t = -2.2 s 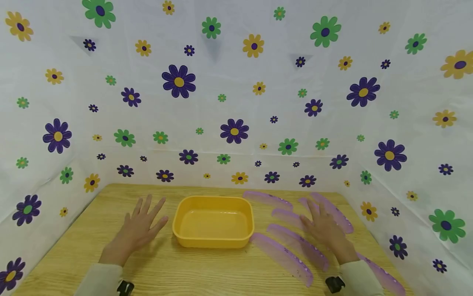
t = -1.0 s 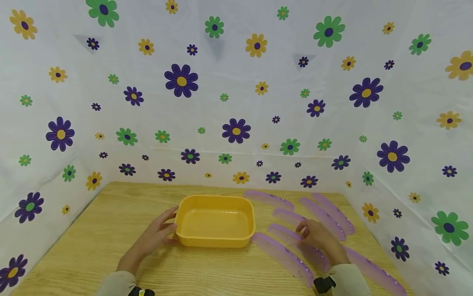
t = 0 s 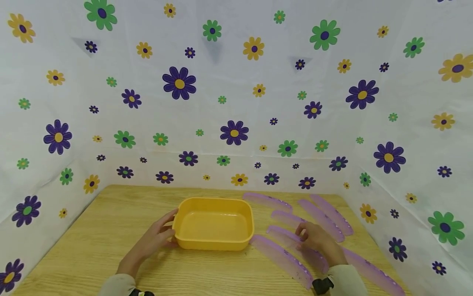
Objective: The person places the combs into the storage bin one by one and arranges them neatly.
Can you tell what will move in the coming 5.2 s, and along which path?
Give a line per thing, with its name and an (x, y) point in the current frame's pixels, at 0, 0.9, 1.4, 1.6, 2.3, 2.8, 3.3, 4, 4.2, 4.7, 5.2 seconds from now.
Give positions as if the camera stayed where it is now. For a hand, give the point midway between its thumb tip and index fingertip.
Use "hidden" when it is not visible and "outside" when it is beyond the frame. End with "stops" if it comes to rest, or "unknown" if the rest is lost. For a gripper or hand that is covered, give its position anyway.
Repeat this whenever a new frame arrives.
translucent purple comb: (300, 244) (301, 238) (300, 232) (298, 229) (293, 219) (286, 214) (280, 211) (266, 210) (263, 210) (258, 211) (251, 212)
right hand: (296, 238) (299, 228) (298, 223) (297, 219) (291, 210) (283, 206) (278, 202) (266, 200) (264, 199) (259, 200) (252, 201)

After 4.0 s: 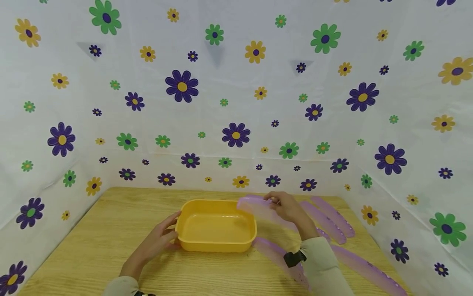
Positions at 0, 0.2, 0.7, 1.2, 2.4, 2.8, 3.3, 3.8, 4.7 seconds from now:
translucent purple comb: (268, 211) (265, 211) (260, 212) (253, 213) (236, 215) (231, 216) (224, 218) (218, 222) (216, 230)
right hand: (268, 201) (265, 201) (261, 202) (254, 203) (240, 206) (234, 207) (227, 208) (222, 212) (219, 221)

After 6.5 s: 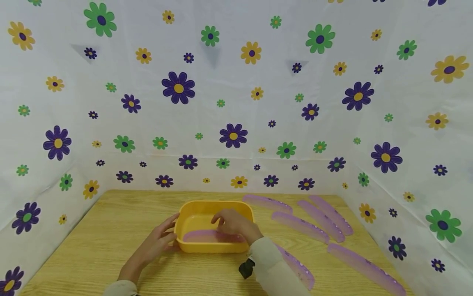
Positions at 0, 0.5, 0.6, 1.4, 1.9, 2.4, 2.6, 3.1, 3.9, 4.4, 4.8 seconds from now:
right hand: (217, 225) (227, 220) (231, 220) (256, 224) (266, 232) (268, 236) (270, 237) (274, 239) (274, 246) (275, 244) (278, 238)

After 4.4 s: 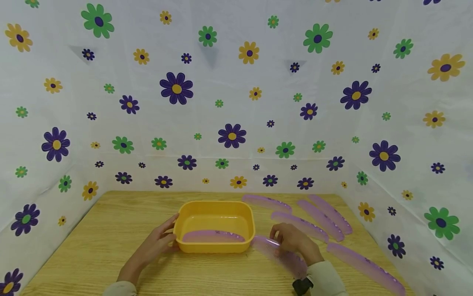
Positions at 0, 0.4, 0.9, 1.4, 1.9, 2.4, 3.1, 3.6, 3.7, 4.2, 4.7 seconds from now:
translucent purple comb: (283, 254) (284, 250) (285, 248) (285, 247) (286, 245) (288, 242) (289, 240) (288, 233) (287, 230) (283, 223) (279, 219)
right hand: (274, 244) (278, 237) (277, 234) (277, 233) (279, 231) (280, 229) (282, 227) (281, 221) (280, 219) (279, 211) (274, 208)

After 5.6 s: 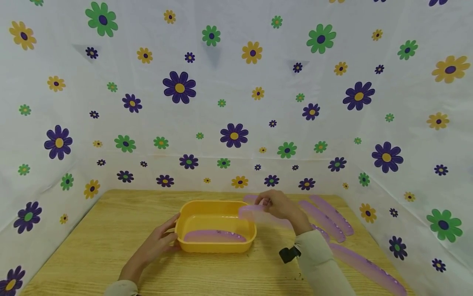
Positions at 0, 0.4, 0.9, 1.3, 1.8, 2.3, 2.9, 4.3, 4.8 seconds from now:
translucent purple comb: (268, 216) (263, 215) (257, 213) (249, 212) (241, 213) (237, 212) (232, 213) (223, 212) (219, 215)
right hand: (262, 205) (257, 204) (252, 201) (243, 201) (235, 202) (231, 202) (226, 203) (216, 202) (213, 205)

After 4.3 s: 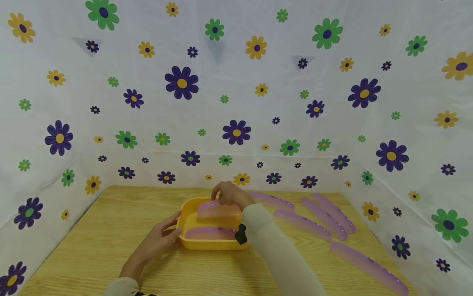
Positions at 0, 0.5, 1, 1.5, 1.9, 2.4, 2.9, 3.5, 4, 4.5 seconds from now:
translucent purple comb: (225, 210) (221, 213) (218, 217) (218, 219) stops
right hand: (218, 199) (215, 203) (214, 207) (215, 208) (215, 209) (215, 209) (219, 207) (238, 208) (258, 210) (277, 217)

